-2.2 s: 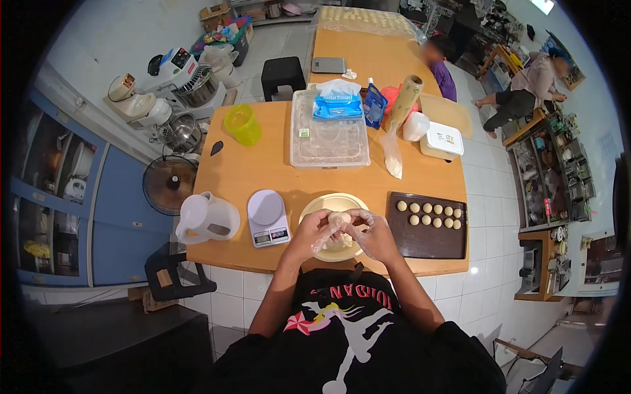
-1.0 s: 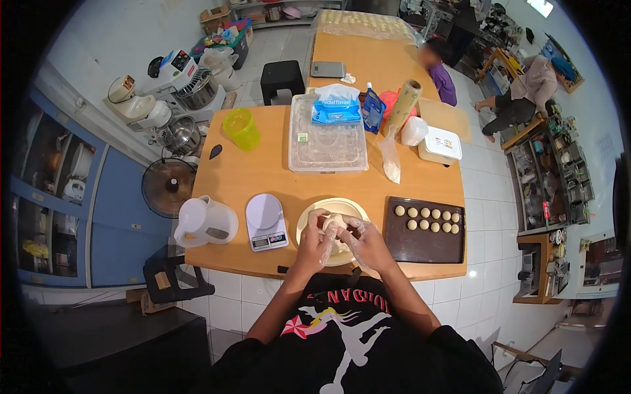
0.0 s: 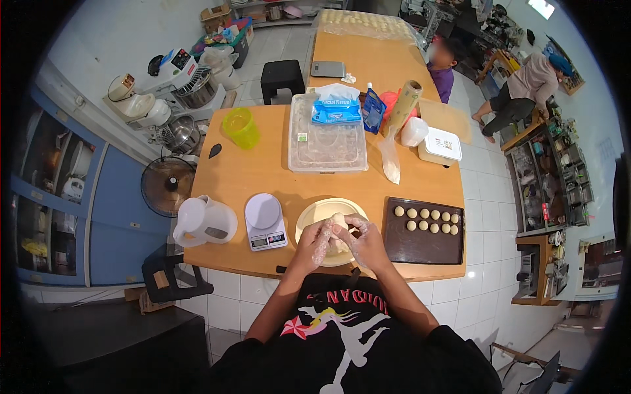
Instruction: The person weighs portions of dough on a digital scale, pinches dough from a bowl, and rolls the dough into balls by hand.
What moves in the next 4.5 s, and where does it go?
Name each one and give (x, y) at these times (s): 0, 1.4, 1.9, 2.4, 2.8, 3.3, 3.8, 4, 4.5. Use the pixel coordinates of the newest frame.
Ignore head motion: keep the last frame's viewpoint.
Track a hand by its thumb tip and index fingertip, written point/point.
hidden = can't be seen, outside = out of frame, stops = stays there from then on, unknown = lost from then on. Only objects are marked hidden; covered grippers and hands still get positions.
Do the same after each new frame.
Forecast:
left hand: (330, 223)/(340, 225) (344, 236)/(334, 222) (333, 229)/(333, 233) (321, 223)/(334, 220) (317, 219)/(332, 215) (317, 213)/(322, 218) (331, 225)/(331, 218) (329, 226)/(333, 222) (320, 223)/(321, 212)
right hand: (338, 226)/(336, 223) (345, 233)/(344, 237) (344, 228)/(338, 224) (340, 223)/(338, 222) (336, 224)/(333, 218) (342, 223)/(337, 228) (337, 227)/(340, 221) (339, 226)/(343, 216) (342, 228)/(335, 226)

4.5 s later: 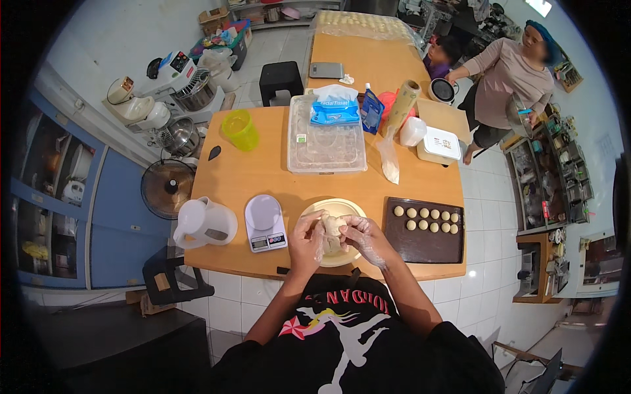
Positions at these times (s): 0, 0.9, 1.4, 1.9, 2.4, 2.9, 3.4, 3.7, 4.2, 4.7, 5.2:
small piece of pale dough: (334, 226) (338, 225) (344, 228) (333, 216) (344, 229) (333, 221) (337, 228) (347, 233) (335, 223) (338, 224) (334, 219)
left hand: (319, 224)/(320, 212) (333, 232)/(336, 224) (332, 232)/(331, 222) (325, 224)/(326, 218) (339, 237)/(339, 214) (330, 228)/(331, 213) (334, 234)/(335, 222) (343, 240)/(345, 224) (335, 231)/(331, 223) (338, 228)/(335, 216) (332, 221)/(334, 222)
right hand: (341, 228)/(334, 226) (346, 224)/(343, 217) (350, 219)/(347, 214) (338, 228)/(339, 211) (356, 225)/(348, 228) (348, 221)/(350, 211) (346, 228)/(345, 222) (352, 222)/(345, 223) (341, 224)/(337, 217) (345, 223)/(340, 218) (339, 230)/(342, 215)

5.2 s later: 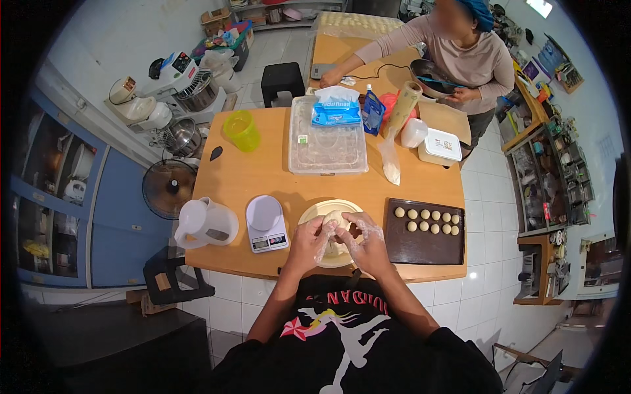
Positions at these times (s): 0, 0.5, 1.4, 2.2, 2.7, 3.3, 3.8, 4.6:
small piece of pale dough: (335, 220) (346, 228) (333, 215) (338, 219) (343, 218) (344, 220) (340, 221) (345, 232)
left hand: (333, 222)/(335, 223) (335, 226)/(337, 222) (334, 224)/(334, 211) (332, 220)/(339, 215) (333, 224)/(345, 222) (337, 227)/(340, 218) (337, 232)/(343, 223) (339, 238)/(346, 219)
right hand: (340, 231)/(343, 216) (352, 211)/(345, 225) (343, 226)/(343, 217) (347, 221)/(348, 210) (351, 221)/(350, 212) (347, 220)/(347, 216) (352, 218)/(348, 212) (351, 224)/(346, 224)

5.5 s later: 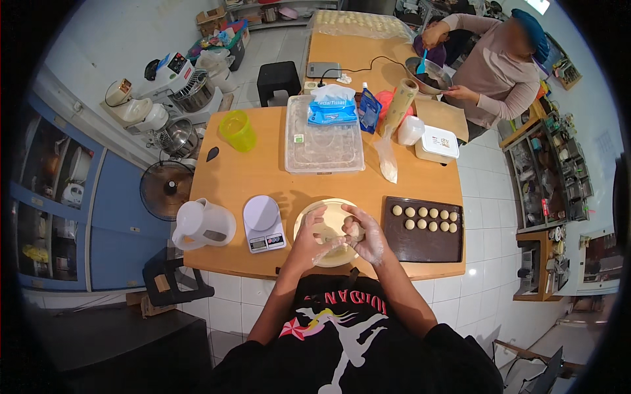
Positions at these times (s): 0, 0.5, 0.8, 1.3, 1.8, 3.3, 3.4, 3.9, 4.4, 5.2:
left hand: (342, 238)/(325, 209) (301, 207)/(330, 196) (304, 205)/(334, 196) (310, 215)/(350, 210) (304, 216)/(349, 207) (315, 215)/(351, 208) (303, 211)/(338, 200) (312, 216)/(343, 206) (301, 208)/(344, 203) (313, 218)/(346, 208)
right hand: (356, 210)/(343, 209) (329, 232)/(324, 212) (316, 235)/(316, 208) (324, 235)/(325, 208) (305, 264)/(304, 227) (306, 241)/(312, 210) (307, 249)/(309, 219) (309, 235)/(313, 206) (313, 243)/(316, 214) (322, 228)/(321, 205)

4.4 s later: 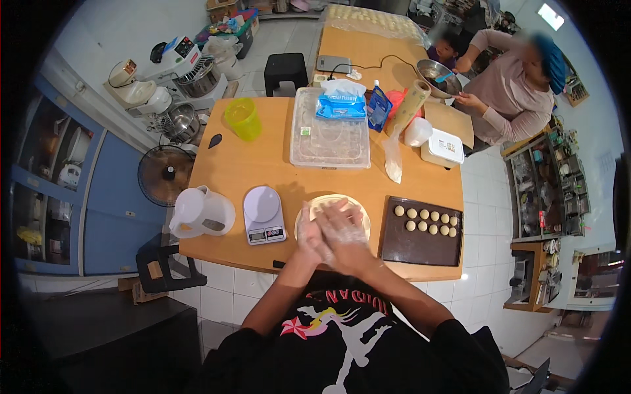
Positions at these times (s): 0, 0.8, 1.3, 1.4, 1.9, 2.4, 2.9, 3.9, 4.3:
left hand: (305, 203)/(348, 200) (317, 214)/(350, 205) (301, 206)/(346, 201) (306, 206)/(348, 205) (302, 207)/(330, 188) (297, 198)/(326, 186) (309, 221)/(326, 190) (316, 196)/(355, 190) (309, 198)/(348, 194)
right hand: (316, 239)/(320, 210) (325, 224)/(326, 201) (318, 237)/(319, 210) (332, 222)/(329, 198) (317, 225)/(317, 193) (325, 223)/(328, 189) (311, 239)/(312, 194) (303, 244)/(297, 207) (310, 239)/(310, 207)

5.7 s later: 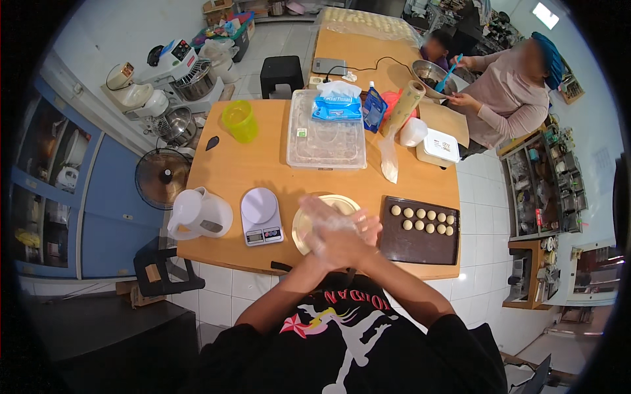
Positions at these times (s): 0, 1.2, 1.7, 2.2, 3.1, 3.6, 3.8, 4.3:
left hand: (311, 210)/(359, 182) (309, 215)/(335, 195) (306, 199)/(349, 193) (316, 204)/(352, 200) (310, 200)/(349, 197) (319, 204)/(352, 199) (331, 205)/(365, 204) (311, 197)/(357, 194)
right hand: (310, 230)/(314, 202) (315, 226)/(321, 194) (318, 232)/(318, 204) (325, 214)/(316, 190) (331, 214)/(334, 190) (324, 225)/(326, 202) (311, 230)/(312, 206) (332, 201)/(322, 187)

